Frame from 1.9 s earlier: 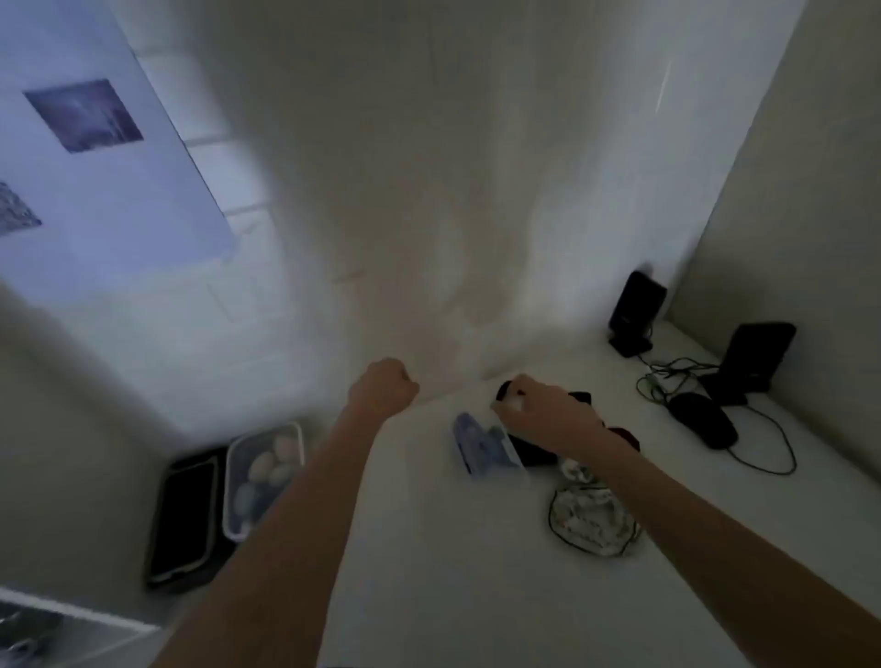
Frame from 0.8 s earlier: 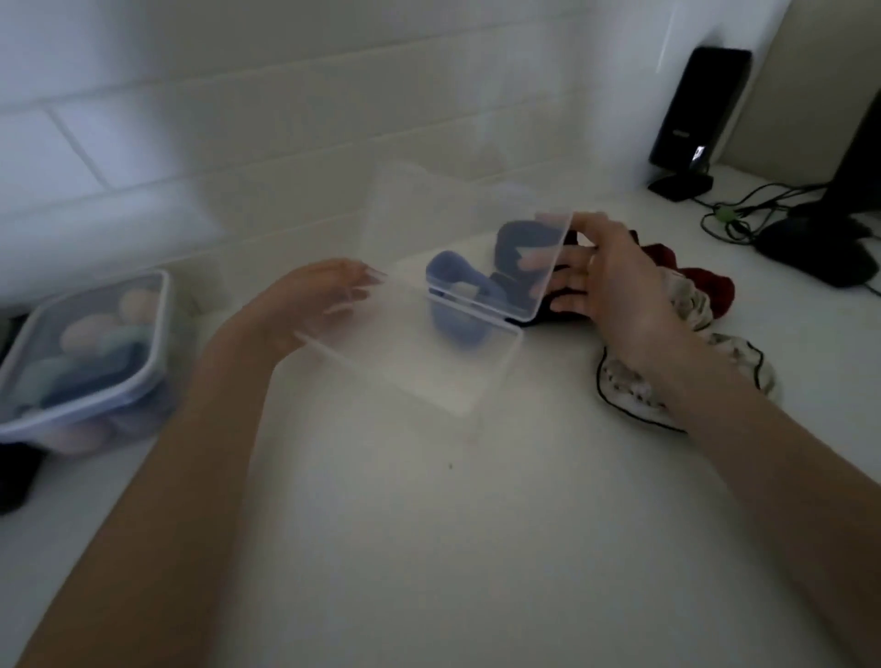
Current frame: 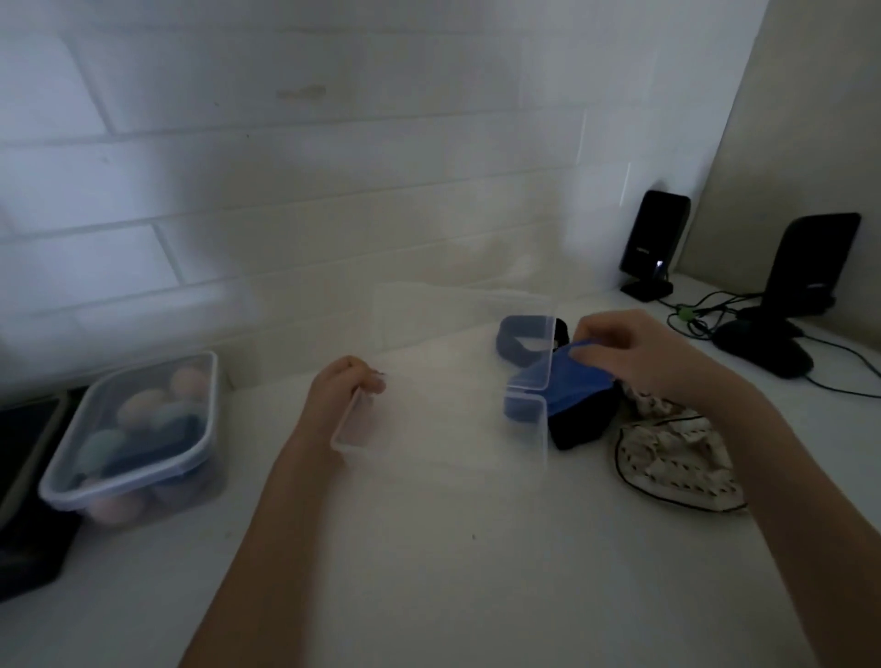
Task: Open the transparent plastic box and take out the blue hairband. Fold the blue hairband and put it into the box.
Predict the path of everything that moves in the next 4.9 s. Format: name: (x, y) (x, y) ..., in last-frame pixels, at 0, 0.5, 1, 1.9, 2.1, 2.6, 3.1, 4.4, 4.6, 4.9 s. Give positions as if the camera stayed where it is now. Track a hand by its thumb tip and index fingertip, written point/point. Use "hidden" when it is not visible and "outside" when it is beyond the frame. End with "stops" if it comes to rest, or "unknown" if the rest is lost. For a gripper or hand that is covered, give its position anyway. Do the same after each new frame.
transparent plastic box with hinged lid: (447, 409) (505, 447) stops
blue hairband: (555, 383) (511, 373) (467, 386) (473, 397) (466, 390) (475, 364) (475, 355) (462, 375) (468, 385) (469, 380)
left hand: (372, 383)/(377, 387) (434, 383)/(429, 315) (483, 381)/(479, 347) (500, 403)/(490, 404) (490, 392)/(478, 391) (477, 371)/(483, 376) (483, 373)/(487, 364) (476, 395)/(471, 338) (493, 412)/(478, 348) (491, 378)/(500, 357)
right hand: (567, 350)/(584, 367) (521, 311)/(529, 332) (479, 350)/(471, 347) (487, 327)/(472, 329) (459, 375)/(450, 367) (475, 354)/(467, 344) (475, 356)/(471, 316) (487, 351)/(470, 348) (468, 356)/(454, 351) (473, 346)/(461, 346)

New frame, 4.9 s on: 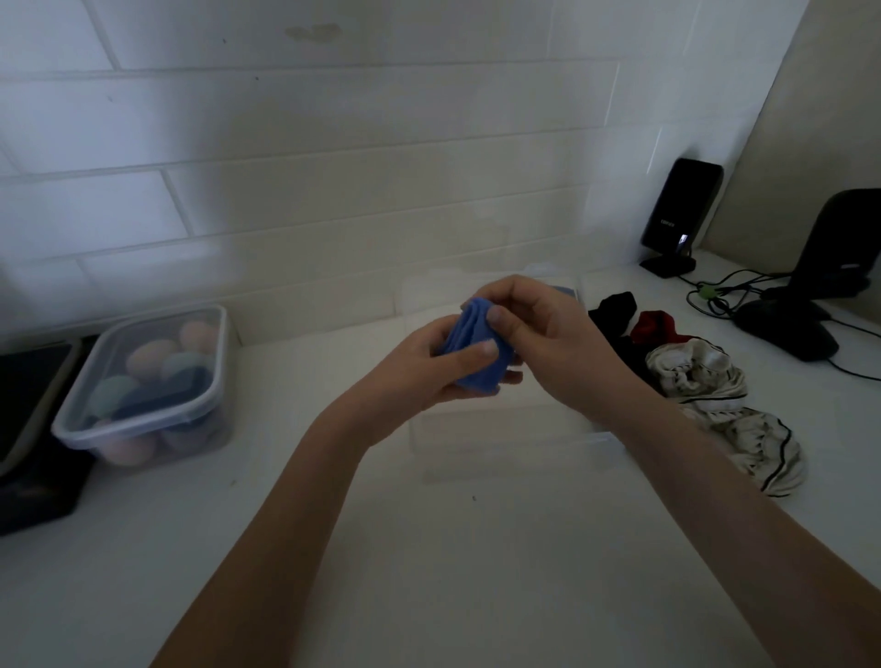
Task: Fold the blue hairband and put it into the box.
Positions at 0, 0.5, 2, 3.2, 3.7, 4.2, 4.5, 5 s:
blue hairband: (478, 344) (482, 343) (441, 431) (471, 360) (471, 358) (462, 398) (425, 440) (429, 444)
left hand: (500, 340)/(511, 322) (502, 351)/(512, 329) (418, 368)/(456, 367) (465, 340)/(454, 335) (469, 344)/(446, 336) (462, 346)/(448, 348) (450, 327)/(439, 359) (461, 336)/(449, 368)
right hand: (484, 309)/(471, 308) (473, 328)/(461, 317) (443, 385)/(444, 386) (468, 367)/(477, 294) (473, 332)/(479, 327) (462, 375)/(483, 363) (442, 426)/(439, 413) (437, 447)/(427, 414)

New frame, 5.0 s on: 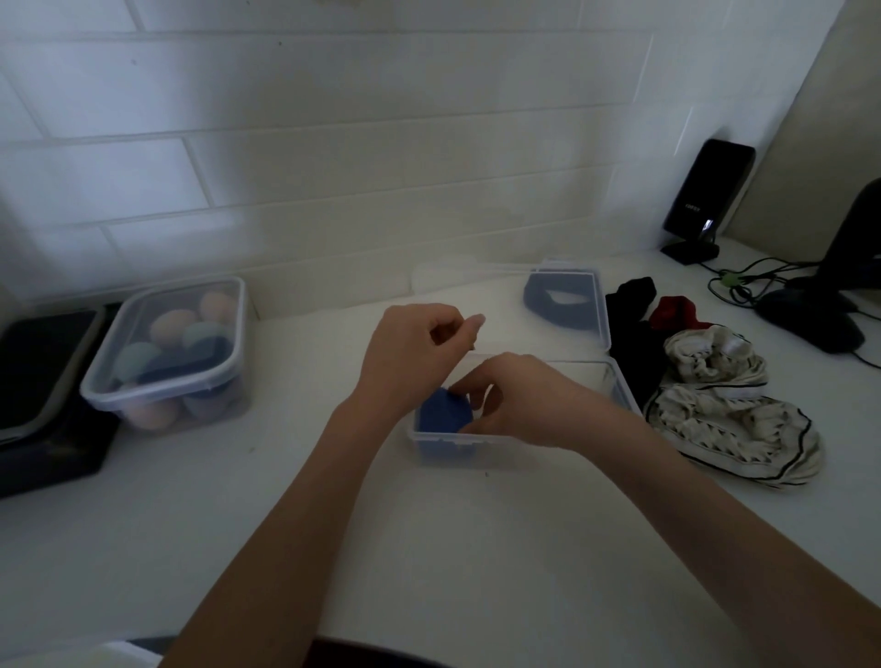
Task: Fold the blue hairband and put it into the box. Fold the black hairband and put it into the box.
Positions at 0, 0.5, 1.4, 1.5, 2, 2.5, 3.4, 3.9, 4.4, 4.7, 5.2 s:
black hairband: (639, 361) (639, 361) (639, 361) (639, 361) (639, 361) (643, 372) (511, 302) (511, 319) (489, 307) (490, 321) (486, 317)
left hand: (479, 313)/(466, 346) (486, 316)/(474, 346) (485, 319)/(470, 352) (487, 318)/(468, 352) (483, 317)/(460, 350) (482, 318)/(460, 350) (488, 296)/(486, 267) (500, 322)/(504, 294) (486, 303)/(508, 292) (472, 299)/(502, 290) (462, 292)/(510, 286)
right hand: (452, 423)/(442, 391) (449, 424)/(431, 388) (443, 436)/(421, 393) (446, 426)/(425, 388) (618, 312)/(623, 315) (603, 373)/(616, 325) (498, 311)/(498, 255) (494, 306)/(497, 277) (489, 310)/(474, 267) (503, 309)/(474, 276) (495, 308)/(475, 283)

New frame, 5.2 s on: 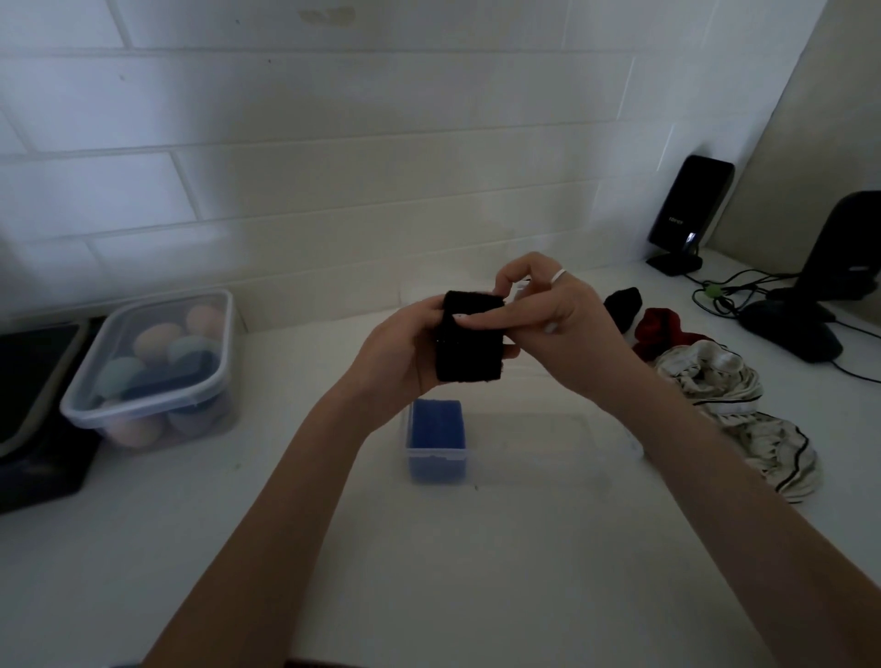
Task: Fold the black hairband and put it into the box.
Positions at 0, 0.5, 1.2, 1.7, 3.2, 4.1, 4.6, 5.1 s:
black hairband: (471, 336) (476, 343) (480, 343) (459, 343) (506, 400) (489, 436) (493, 430) (493, 430)
left hand: (450, 306)/(498, 300) (495, 365)/(487, 279) (493, 339)/(512, 341) (456, 308)/(448, 298) (457, 318)/(463, 311) (480, 345)/(471, 368) (482, 345)/(468, 365) (493, 352)/(478, 367)
right hand: (483, 322)/(463, 297) (478, 307)/(472, 296) (473, 300)/(468, 303) (474, 346)/(505, 342) (493, 362)/(504, 352) (485, 424)/(463, 401) (505, 366)/(501, 364) (577, 337)/(574, 320)

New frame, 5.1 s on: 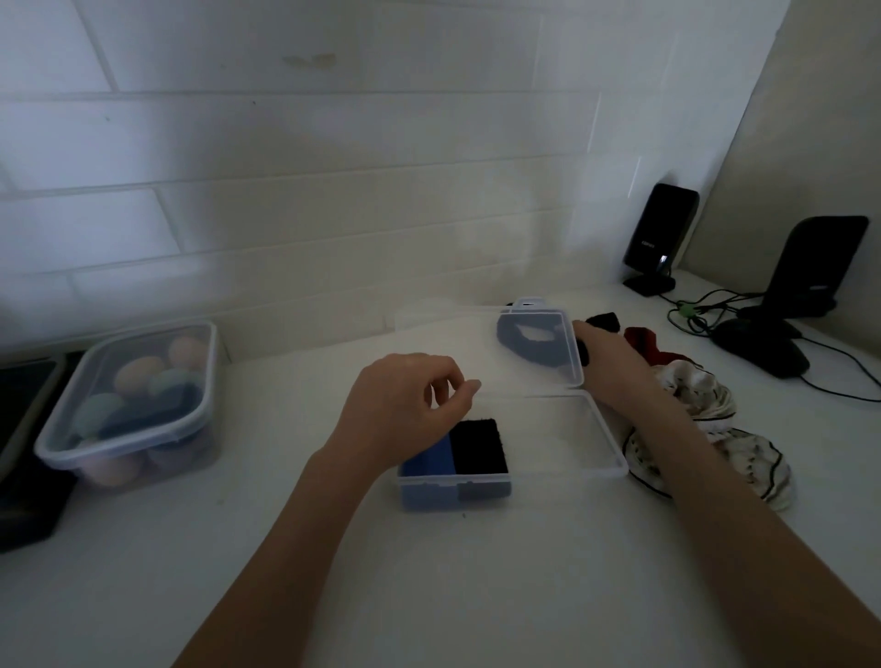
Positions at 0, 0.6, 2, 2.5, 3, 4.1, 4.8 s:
black hairband: (596, 332) (519, 314) (427, 344) (443, 338) (430, 353) (463, 358) (474, 364)
left hand: (477, 378)/(463, 393) (468, 346)/(461, 296) (424, 313)/(435, 305) (441, 340)/(466, 321) (434, 338)/(453, 318) (452, 368)/(485, 350) (477, 366)/(484, 354)
right hand: (559, 359)/(555, 343) (523, 246)/(542, 247) (451, 402)/(419, 371) (443, 345)/(455, 344) (448, 390)/(425, 350) (454, 326)/(462, 328) (471, 317)/(458, 321)

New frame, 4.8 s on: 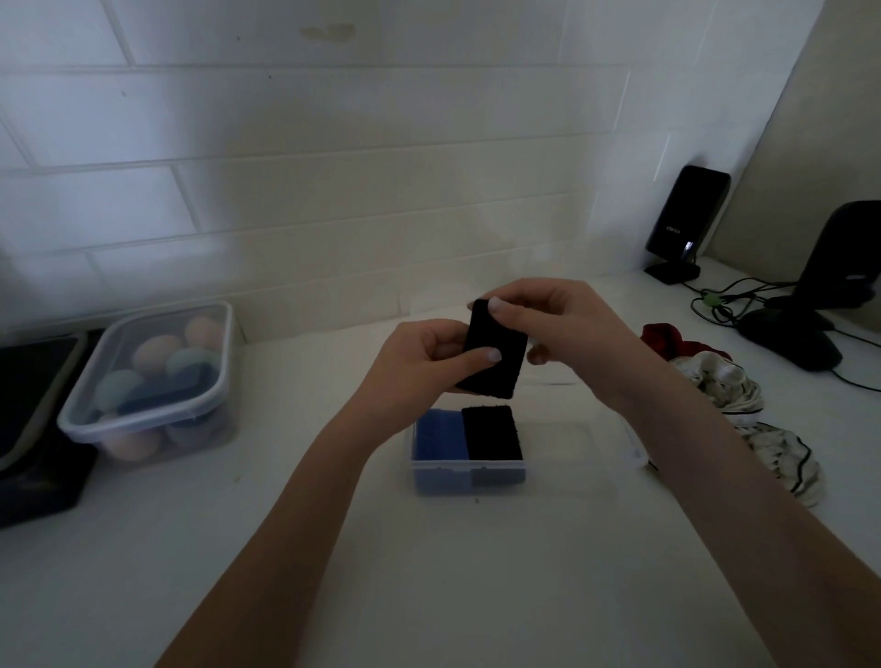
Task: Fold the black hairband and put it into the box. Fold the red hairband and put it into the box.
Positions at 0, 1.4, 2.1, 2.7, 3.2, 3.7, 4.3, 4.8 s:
black hairband: (491, 348) (561, 425) (539, 450) (540, 455) (538, 442) stops
black hairband: (536, 323) (536, 323) (536, 323) (536, 323) (536, 323) (556, 326) (512, 317) (476, 318)
left hand: (494, 351)/(502, 339) (491, 332)/(473, 359) (501, 343)/(485, 376) (504, 347)/(493, 378) (503, 347)/(488, 379) (503, 349)/(484, 381) (510, 352)/(480, 264) (490, 328)/(488, 288)
right hand: (489, 301)/(475, 305) (561, 399)/(566, 395) (534, 443)/(519, 413) (528, 467)/(520, 441) (636, 284)/(611, 283) (577, 342)/(572, 340) (512, 265)/(510, 280) (480, 311)/(479, 257)

